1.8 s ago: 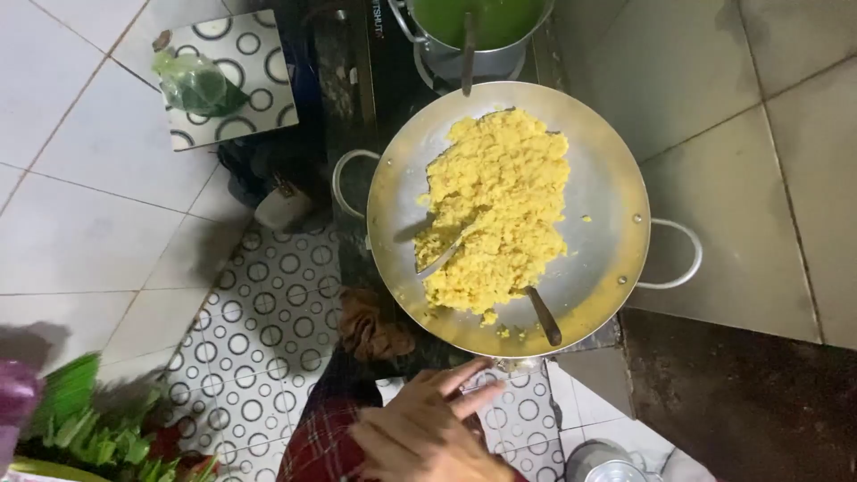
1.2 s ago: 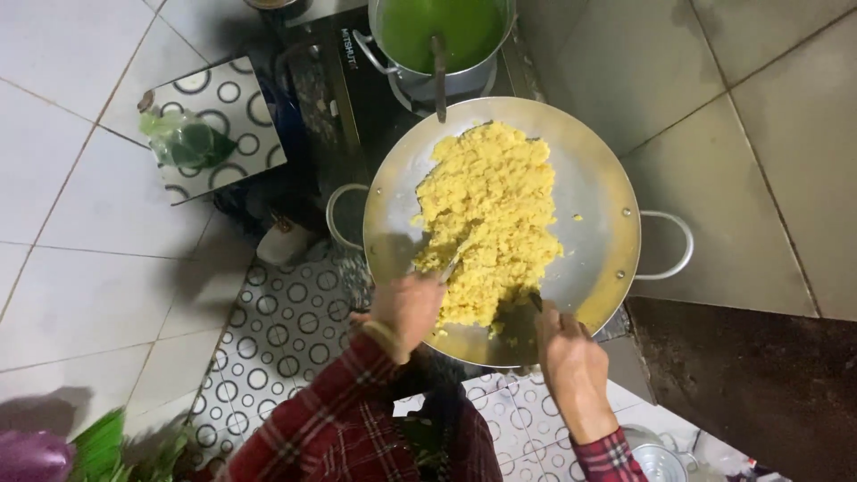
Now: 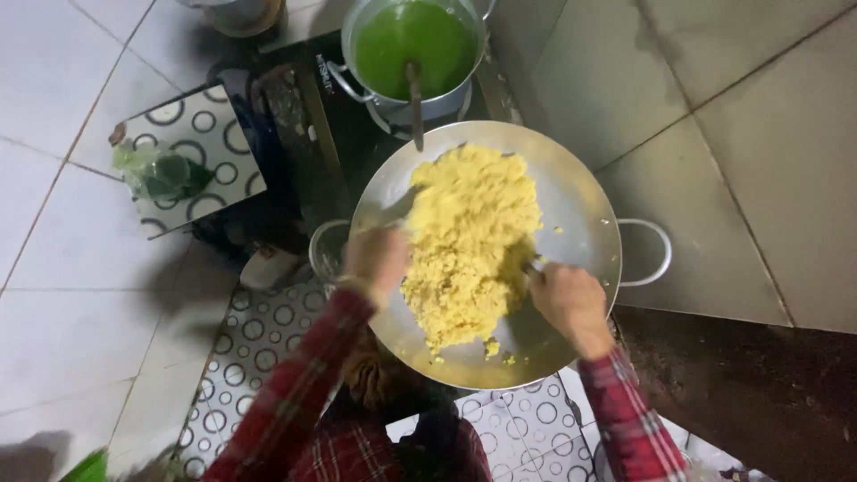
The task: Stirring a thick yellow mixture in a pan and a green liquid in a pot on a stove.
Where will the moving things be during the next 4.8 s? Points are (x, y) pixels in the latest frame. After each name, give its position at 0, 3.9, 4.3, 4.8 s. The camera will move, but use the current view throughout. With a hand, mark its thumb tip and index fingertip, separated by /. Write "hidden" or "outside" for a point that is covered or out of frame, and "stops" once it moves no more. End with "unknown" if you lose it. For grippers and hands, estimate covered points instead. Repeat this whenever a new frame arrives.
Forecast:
silver metal spoon: (406, 225) (412, 285) (412, 285) (410, 271)
dark-handled spatula: (532, 265) (488, 247) (490, 250) (519, 276)
left hand: (403, 250)/(399, 253) (299, 460)/(285, 444) (316, 428)/(320, 420) (392, 318)/(398, 292)
right hand: (530, 281)/(542, 293) (508, 248)/(527, 267) (501, 263)/(508, 275) (529, 294)/(548, 313)

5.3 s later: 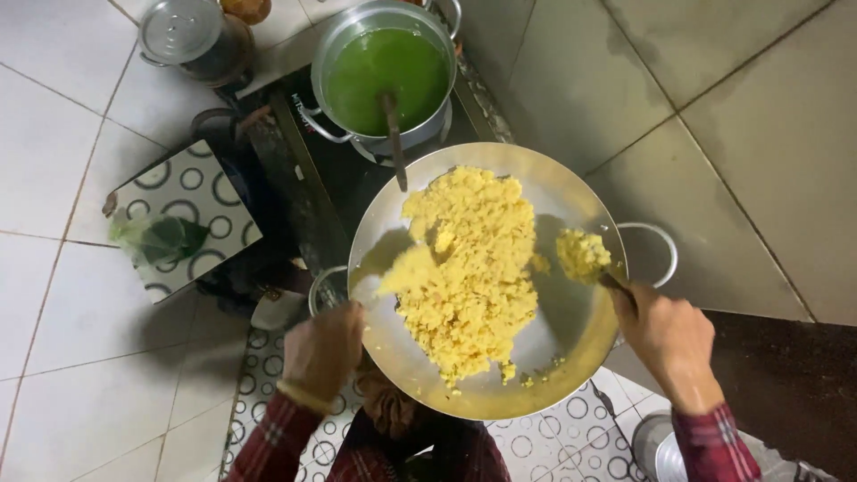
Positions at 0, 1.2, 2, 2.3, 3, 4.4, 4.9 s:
silver metal spoon: (382, 291) (393, 322) (436, 324) (442, 324) (435, 358) (379, 270) (427, 337)
dark-handled spatula: (603, 274) (587, 322) (533, 331) (530, 350) (522, 359) (489, 255) (479, 259)
left hand: (360, 307)/(355, 334) (360, 358)/(381, 322) (442, 333)/(421, 346) (430, 338)/(427, 347) (406, 398)/(402, 422) (373, 309)/(375, 312) (425, 381)/(421, 366)
right hand: (611, 290)/(620, 293) (612, 336)/(624, 342) (527, 343)/(560, 352) (540, 379)/(539, 353) (557, 396)/(577, 402) (503, 269)/(504, 279) (487, 265)/(502, 299)

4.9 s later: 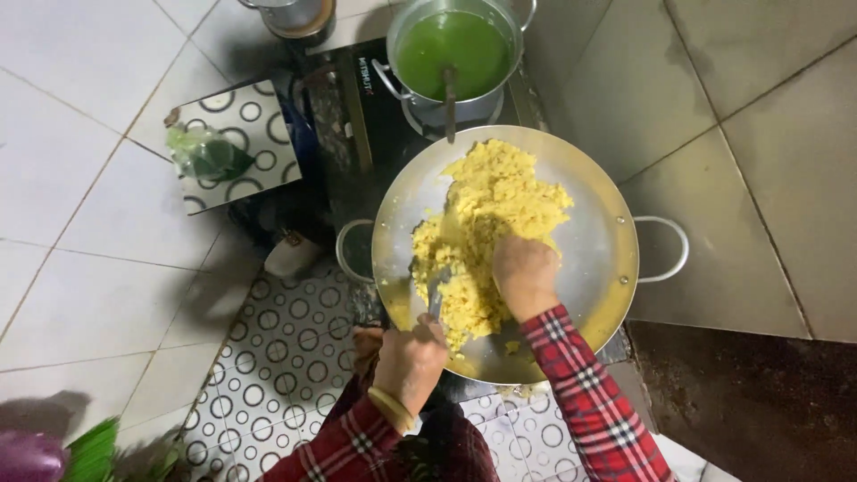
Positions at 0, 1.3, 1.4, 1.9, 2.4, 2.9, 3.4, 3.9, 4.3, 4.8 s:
silver metal spoon: (435, 295) (445, 290) (450, 290) (452, 291) (362, 255) (456, 299) (412, 293) (443, 237) (384, 276) (420, 302)
dark-handled spatula: (499, 237) (537, 210) (565, 208) (569, 334) (518, 254) (525, 240) (536, 304) (569, 252) (578, 283) (552, 312)
left hand: (424, 332)/(424, 317) (443, 335)/(437, 317) (445, 332)/(439, 311) (445, 307)/(436, 325) (340, 277)/(348, 264) (423, 340)/(445, 303) (399, 324)/(393, 323) (442, 251)/(428, 257) (370, 287)/(360, 304) (398, 326)/(392, 327)
right hand: (505, 246)/(513, 278) (577, 237)/(586, 257) (595, 218)/(597, 216) (581, 346)/(587, 344) (540, 277)/(538, 303) (545, 248)/(543, 275) (536, 320)/(540, 326) (579, 264)/(585, 275) (587, 292)/(604, 320) (566, 329)/(588, 340)

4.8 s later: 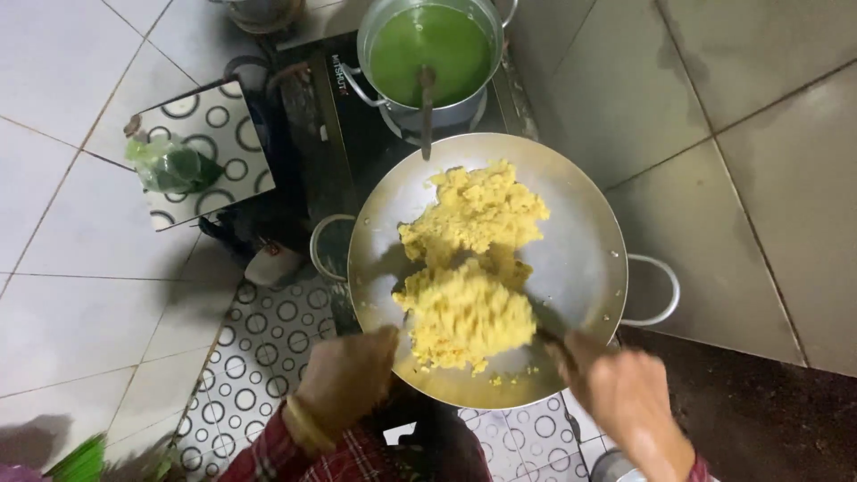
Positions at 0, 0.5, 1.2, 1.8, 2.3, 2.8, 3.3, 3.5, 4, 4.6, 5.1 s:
silver metal spoon: (404, 325) (393, 310) (447, 295) (400, 345) (452, 282) (402, 333) (438, 304) (442, 299) (439, 294) (448, 290) (451, 282)
dark-handled spatula: (542, 332) (580, 321) (513, 318) (520, 335) (522, 305) (562, 362) (579, 327) (523, 301) (548, 401) (529, 350) (479, 348)
left hand: (383, 352)/(377, 353) (368, 343)/(372, 339) (445, 315)/(442, 290) (391, 352)/(375, 378) (439, 312)/(440, 306) (382, 359)/(394, 347) (430, 322)/(422, 331) (431, 318)/(428, 323) (423, 315)/(433, 301) (429, 314)/(433, 319) (443, 300)/(438, 312)
right hand: (556, 351)/(579, 361) (602, 338)/(611, 337) (508, 345)/(523, 314) (537, 361)/(525, 357) (543, 331)/(540, 330) (590, 390)/(599, 389) (579, 348)/(590, 331) (541, 323)/(545, 342) (567, 429)/(599, 444) (546, 383)/(554, 375) (491, 356)/(508, 363)

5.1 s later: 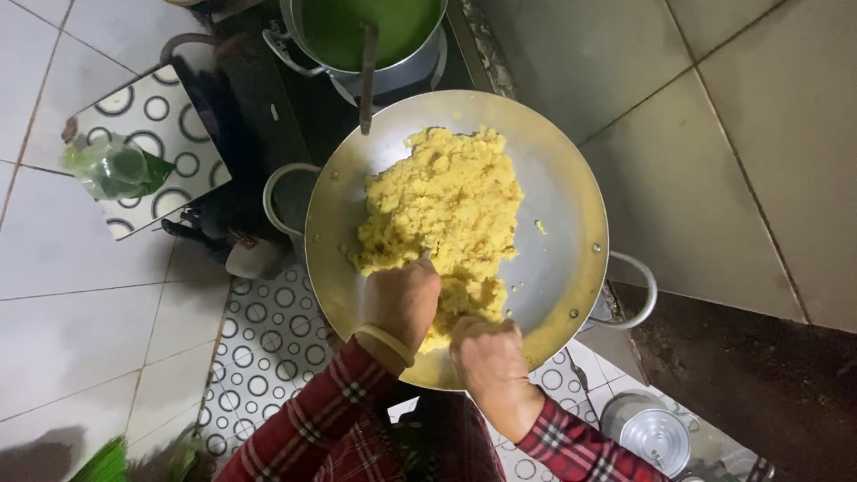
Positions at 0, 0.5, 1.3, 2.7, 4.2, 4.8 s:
silver metal spoon: (426, 257) (433, 248) (430, 237) (416, 231) (419, 290) (348, 340)
dark-handled spatula: (463, 321) (451, 307) (520, 320) (484, 301) (478, 298) (521, 325)
left hand: (419, 277)/(415, 290) (420, 272)/(421, 279) (416, 259)/(422, 269) (409, 245)/(406, 269) (397, 338)/(404, 309) (335, 367)/(329, 376)
right hand: (476, 329)/(495, 334) (483, 327)/(477, 337) (554, 371)/(553, 361) (507, 343)/(508, 361) (495, 322)/(501, 326) (530, 339)/(547, 342)

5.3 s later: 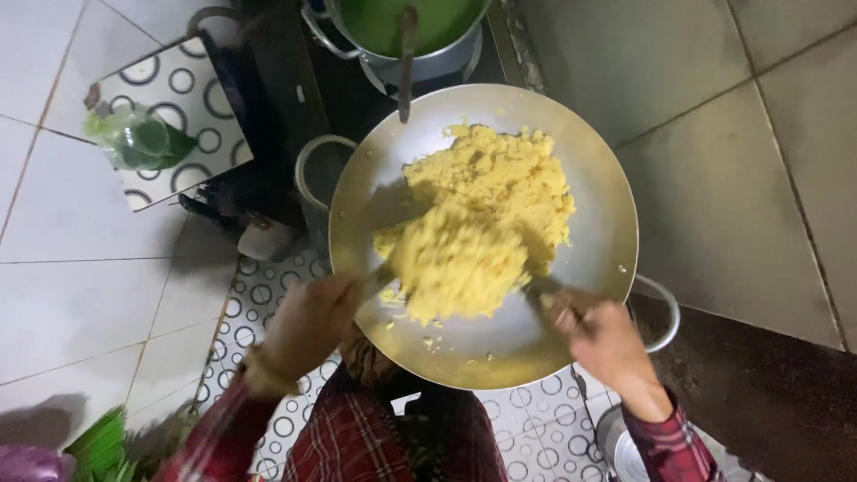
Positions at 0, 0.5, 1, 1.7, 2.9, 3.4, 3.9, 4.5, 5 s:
silver metal spoon: (379, 278) (361, 281) (379, 297) (445, 307) (421, 306) (424, 297) stops
dark-handled spatula: (538, 289) (579, 280) (559, 303) (531, 277) (539, 329) (561, 350) (518, 341) (509, 338) (473, 332)
long brown-handled ladle: (406, 66) (406, 66) (406, 66) (406, 66) (406, 66) (406, 66) (406, 66) (406, 66) (402, 30)
left hand: (362, 288)/(354, 316) (348, 293)/(343, 311) (369, 296)/(358, 328) (413, 322)/(425, 305) (395, 343)/(401, 331) (366, 339)/(379, 321) (336, 267)/(336, 261) (370, 247)/(363, 239) (370, 248)/(365, 242)
right hand: (550, 306)/(546, 317) (572, 289)/(595, 301) (570, 322)/(553, 317) (535, 288)/(559, 313) (573, 359)/(563, 346) (579, 379)/(591, 366) (540, 359)/(552, 371) (544, 344)/(539, 324) (417, 77)/(437, 79)

